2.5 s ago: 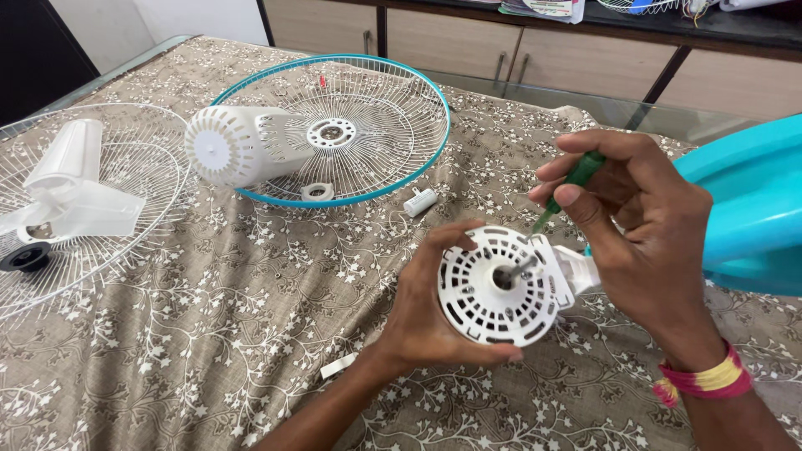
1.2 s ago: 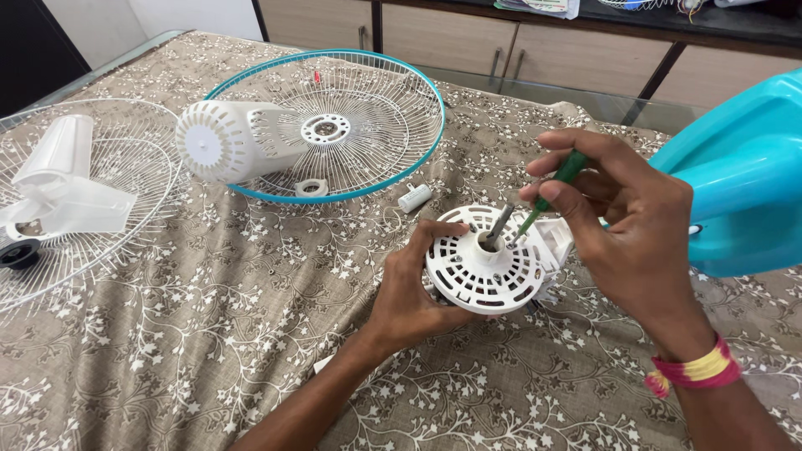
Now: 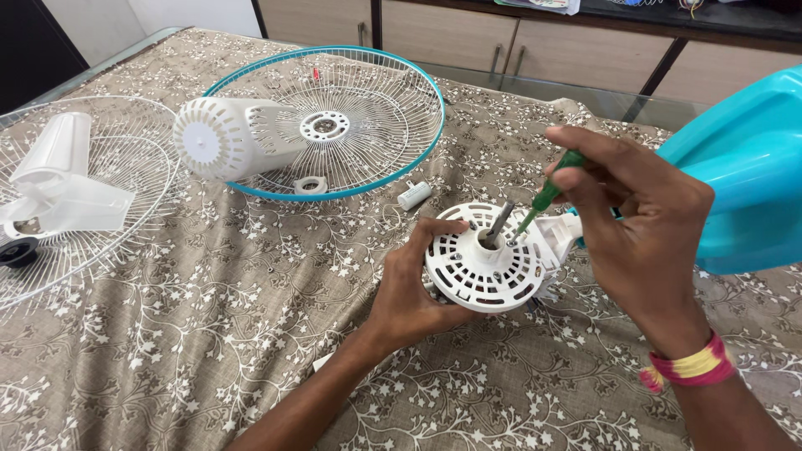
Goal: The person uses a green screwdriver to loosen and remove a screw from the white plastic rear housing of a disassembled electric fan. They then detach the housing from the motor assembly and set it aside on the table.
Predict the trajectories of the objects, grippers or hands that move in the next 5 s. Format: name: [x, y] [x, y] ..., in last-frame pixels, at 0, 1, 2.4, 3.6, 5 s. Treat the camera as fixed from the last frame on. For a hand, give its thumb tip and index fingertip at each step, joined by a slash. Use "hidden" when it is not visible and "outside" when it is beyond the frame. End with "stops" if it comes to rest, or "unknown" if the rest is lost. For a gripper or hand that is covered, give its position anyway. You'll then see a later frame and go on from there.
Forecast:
teal fan body with motor: [708, 183] [688, 190] [699, 184] [708, 182] [709, 181]
right hand: [549, 162]/[552, 122] [543, 173]/[528, 135] [523, 184]/[557, 122] [554, 163]/[554, 121] [544, 168]/[553, 122]

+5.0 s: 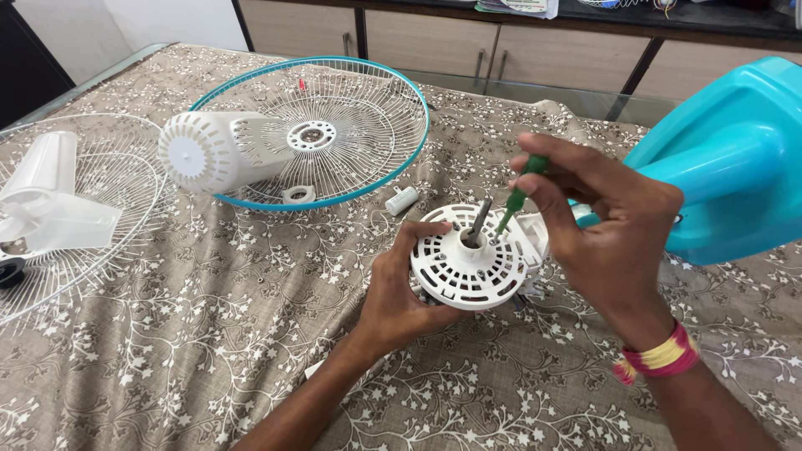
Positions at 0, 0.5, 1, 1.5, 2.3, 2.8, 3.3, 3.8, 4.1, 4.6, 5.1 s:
green screwdriver: [518, 195] [519, 194] [520, 203] [525, 203] [528, 206] [521, 207] [529, 205] [523, 205] [534, 210] [528, 203] [528, 200]
teal fan body with motor: [679, 177] [676, 183] [673, 181] [685, 172] [674, 182] [678, 173] [663, 183] [671, 180] stops
right hand: [518, 170]/[523, 125] [533, 177]/[524, 140] [508, 185]/[517, 140] [516, 184]/[537, 134] [499, 204]/[510, 145] [505, 196]/[516, 152] [502, 195]/[499, 148] [517, 189]/[502, 138] [501, 202]/[499, 153] [521, 180]/[508, 141] [536, 181]/[515, 124]

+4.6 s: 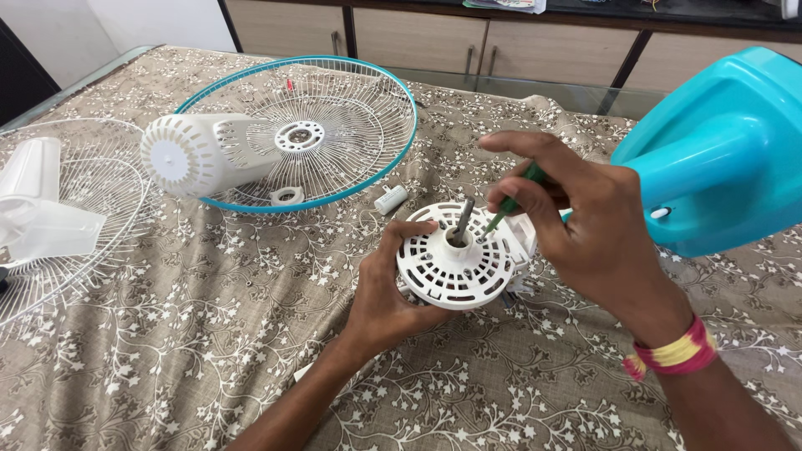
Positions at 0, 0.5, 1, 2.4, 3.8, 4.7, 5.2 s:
right hand: [504, 178]/[489, 138] [518, 179]/[495, 121] [518, 176]/[491, 140] [524, 167]/[514, 126] [510, 191]/[495, 147] [501, 186]/[503, 122] [510, 182]/[494, 134]

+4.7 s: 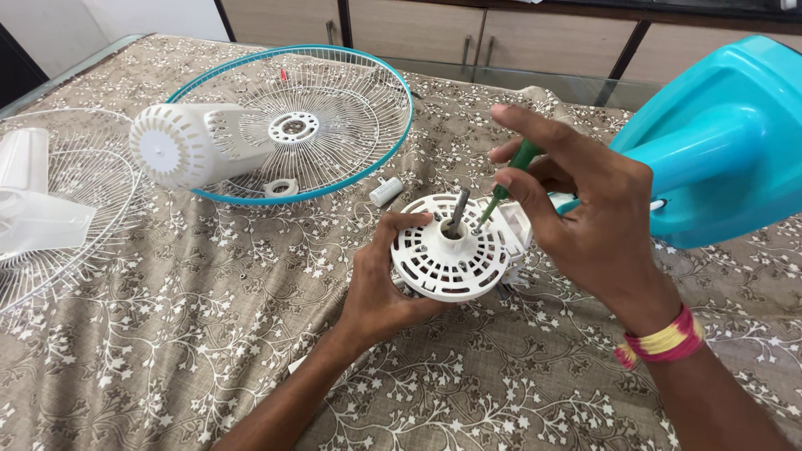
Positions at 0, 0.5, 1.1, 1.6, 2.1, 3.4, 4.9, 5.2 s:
green screwdriver: [506, 182] [501, 181] [509, 185] [591, 156] [600, 160] [574, 222] [571, 305] [568, 303]
teal fan body with motor: [659, 164] [658, 165] [645, 169] [699, 147] [700, 150] [705, 179] [693, 288] [689, 286]
left hand: [457, 296]/[427, 223] [456, 295]/[426, 224] [454, 293]/[427, 222] [459, 293]/[426, 219] [454, 295]/[427, 220] [450, 285]/[420, 212] [432, 337]/[445, 252] [431, 334]/[445, 252]
right hand: [497, 175]/[500, 108] [507, 171]/[491, 121] [466, 203]/[486, 188] [547, 137]/[561, 161] [537, 183]/[544, 159] [556, 236]/[543, 198] [563, 318]/[535, 268] [560, 322]/[535, 269]

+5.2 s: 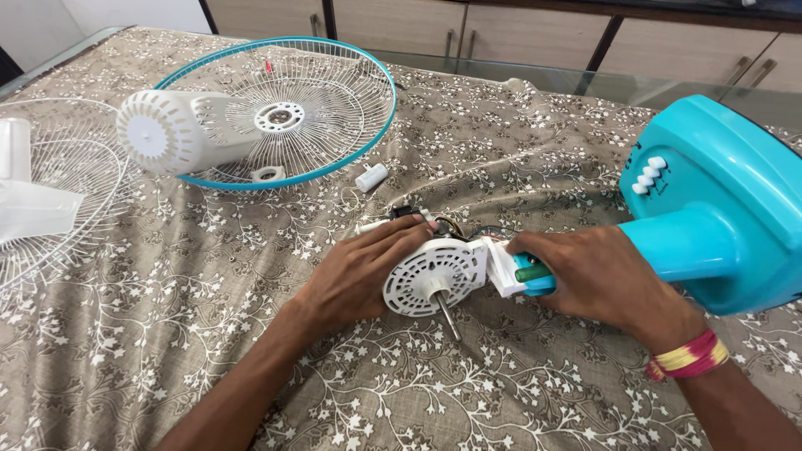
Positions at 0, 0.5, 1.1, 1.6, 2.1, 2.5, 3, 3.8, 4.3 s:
green screwdriver: [538, 271] [543, 260] [482, 347] [466, 349] stops
teal fan body with motor: [643, 249] [622, 230] [594, 239] [594, 239] [594, 239] [594, 239] [594, 239] [594, 249] [597, 249]
white plastic motor cover: [183, 130] [183, 130] [183, 130] [183, 130] [182, 131] [199, 137] [253, 129] [323, 206] [359, 226]
left hand: [416, 311]/[428, 231] [404, 308]/[424, 227] [298, 195]/[296, 172] [186, 163]/[125, 130] [199, 173]/[112, 110] [228, 186]/[134, 105] [249, 149]/[169, 103] [270, 157]/[268, 184] [299, 173]/[310, 201]
right hand: [536, 295]/[512, 246] [513, 313]/[513, 243] [496, 360]/[478, 328] [508, 276]/[503, 254] [470, 312]/[458, 218] [463, 309]/[443, 224] [458, 300]/[447, 227] [466, 301]/[467, 263] [463, 301]/[469, 269]

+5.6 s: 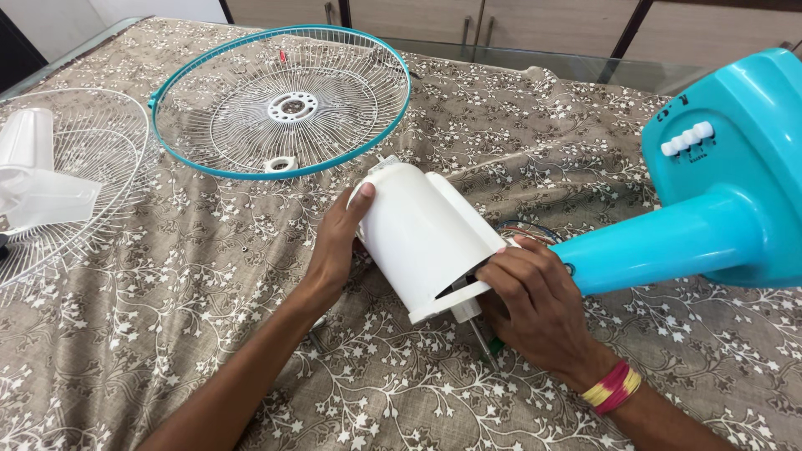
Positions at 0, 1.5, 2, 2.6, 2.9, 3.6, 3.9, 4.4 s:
teal fan body with motor: [628, 253] [608, 253] [601, 255] [603, 254] [602, 254] [607, 252] [617, 238] [616, 245]
white plastic motor cover: [424, 234] [425, 236] [426, 239] [429, 238] [426, 245] [429, 241] [443, 227] [436, 239]
left hand: [362, 194]/[355, 191] [371, 204]/[365, 202] [368, 205]/[348, 202] [372, 213]/[370, 192] [388, 223]/[373, 191] [374, 209]/[371, 203] [396, 224]/[403, 213] [396, 221]/[401, 236]
right hand: [477, 294]/[483, 268] [479, 301]/[485, 262] [478, 303]/[489, 267] [478, 303]/[486, 265] [483, 307]/[477, 267] [475, 307]/[495, 243] [497, 292]/[530, 214] [491, 306]/[519, 236]

